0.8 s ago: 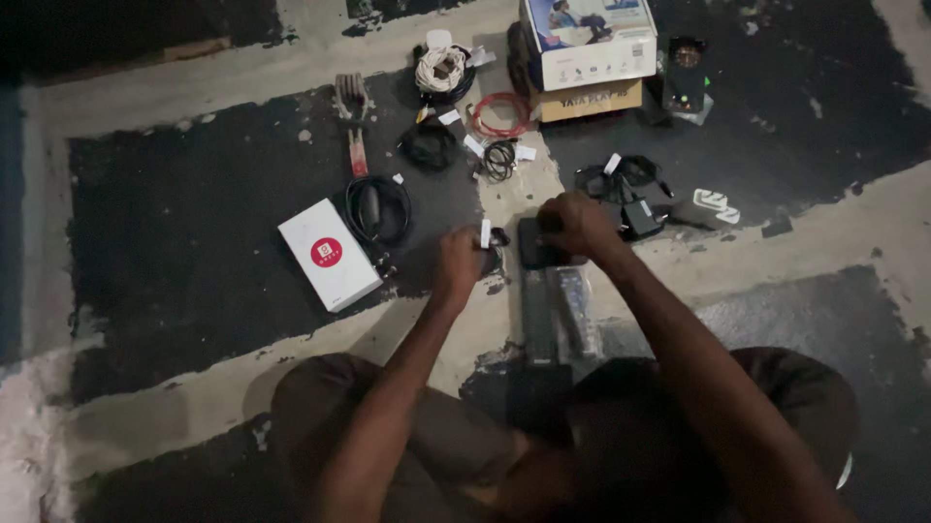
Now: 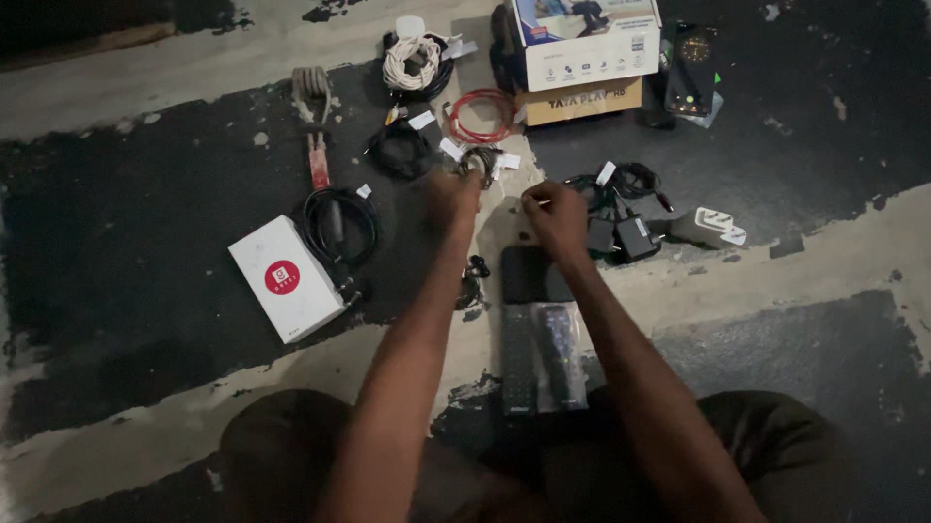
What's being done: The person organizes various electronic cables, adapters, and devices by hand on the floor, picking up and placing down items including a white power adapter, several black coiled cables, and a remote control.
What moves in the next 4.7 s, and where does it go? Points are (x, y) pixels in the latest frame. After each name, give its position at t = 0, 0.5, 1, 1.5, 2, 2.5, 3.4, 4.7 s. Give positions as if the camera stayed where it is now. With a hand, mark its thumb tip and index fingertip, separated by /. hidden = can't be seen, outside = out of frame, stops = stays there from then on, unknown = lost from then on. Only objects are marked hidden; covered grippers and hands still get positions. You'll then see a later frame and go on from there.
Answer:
thin black coiled cable with white tag: (477, 166) (420, 222) (426, 218) (431, 221) (434, 219) (435, 216) (447, 210) (447, 210)
red coiled cable: (482, 115) (482, 115) (482, 115) (474, 114) (478, 83) (506, 161) (520, 201) (520, 201)
left hand: (476, 173)/(473, 191) (425, 221)/(423, 240) (427, 219)/(421, 230) (418, 215)/(412, 226) (417, 217)/(412, 222) (422, 227)/(415, 231) (418, 236)/(418, 238) (535, 391)/(528, 380)
right hand: (527, 200)/(528, 198) (521, 204)/(521, 199) (483, 192)/(477, 172) (466, 143)/(468, 128) (484, 113)/(483, 102) (511, 197)/(505, 192) (551, 219)/(551, 215) (695, 404)/(689, 391)

